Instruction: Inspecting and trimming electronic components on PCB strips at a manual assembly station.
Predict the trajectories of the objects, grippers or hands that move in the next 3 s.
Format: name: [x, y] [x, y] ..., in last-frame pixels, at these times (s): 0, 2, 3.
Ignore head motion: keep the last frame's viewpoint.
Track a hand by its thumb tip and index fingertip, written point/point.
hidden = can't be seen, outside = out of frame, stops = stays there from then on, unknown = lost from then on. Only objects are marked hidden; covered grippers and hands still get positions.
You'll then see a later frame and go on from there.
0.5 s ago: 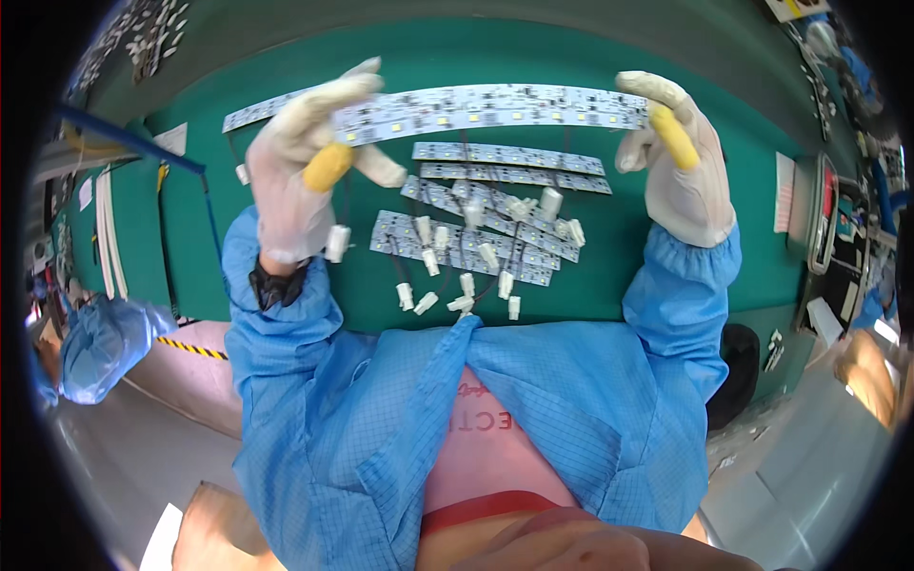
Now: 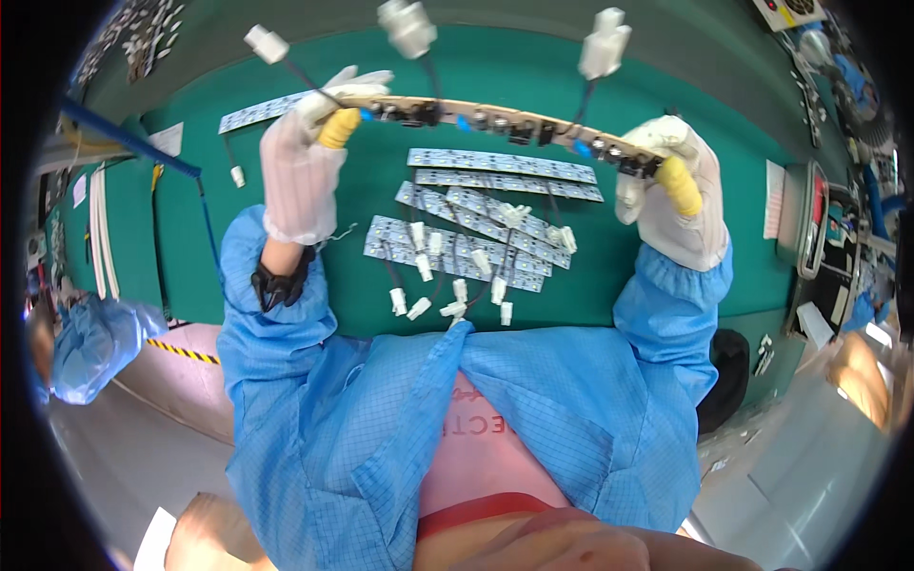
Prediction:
LED circuit board strip with wired connectors: [500, 123] [500, 125] [289, 79]
left hand: [353, 116]/[361, 86] [338, 110]/[366, 86] [217, 96]/[224, 79]
right hand: [676, 160]/[628, 140] [665, 148]/[604, 143] [613, 173]/[585, 97]

